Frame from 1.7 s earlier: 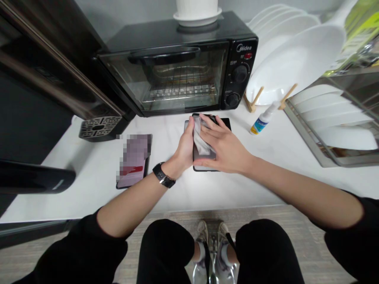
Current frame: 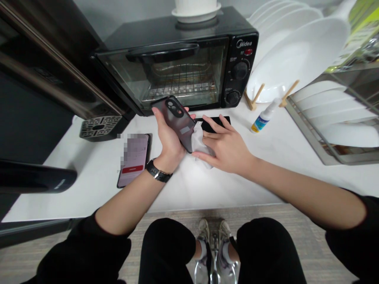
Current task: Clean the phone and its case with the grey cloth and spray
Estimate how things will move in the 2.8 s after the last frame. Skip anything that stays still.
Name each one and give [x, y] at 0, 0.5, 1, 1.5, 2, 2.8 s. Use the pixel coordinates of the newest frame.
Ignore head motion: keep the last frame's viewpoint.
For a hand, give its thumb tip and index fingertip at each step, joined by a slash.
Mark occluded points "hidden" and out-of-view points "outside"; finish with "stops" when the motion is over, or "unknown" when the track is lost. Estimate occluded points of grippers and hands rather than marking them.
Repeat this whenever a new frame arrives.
translucent black phone case: [178, 125] [207, 146] [177, 126] [197, 135] [202, 141] [204, 139]
light grey cloth: [200, 142] [204, 135] [195, 148] [201, 130] [199, 137] [203, 130]
left hand: [155, 107]/[181, 107] [197, 115]/[210, 115] [153, 109]/[179, 108] [183, 108]/[205, 109] [189, 113]/[207, 114] [190, 112]/[210, 113]
right hand: [193, 156]/[197, 143] [191, 159]/[195, 132] [190, 171]/[196, 158] [191, 157]/[199, 129] [190, 171]/[192, 141] [194, 150]/[200, 124]

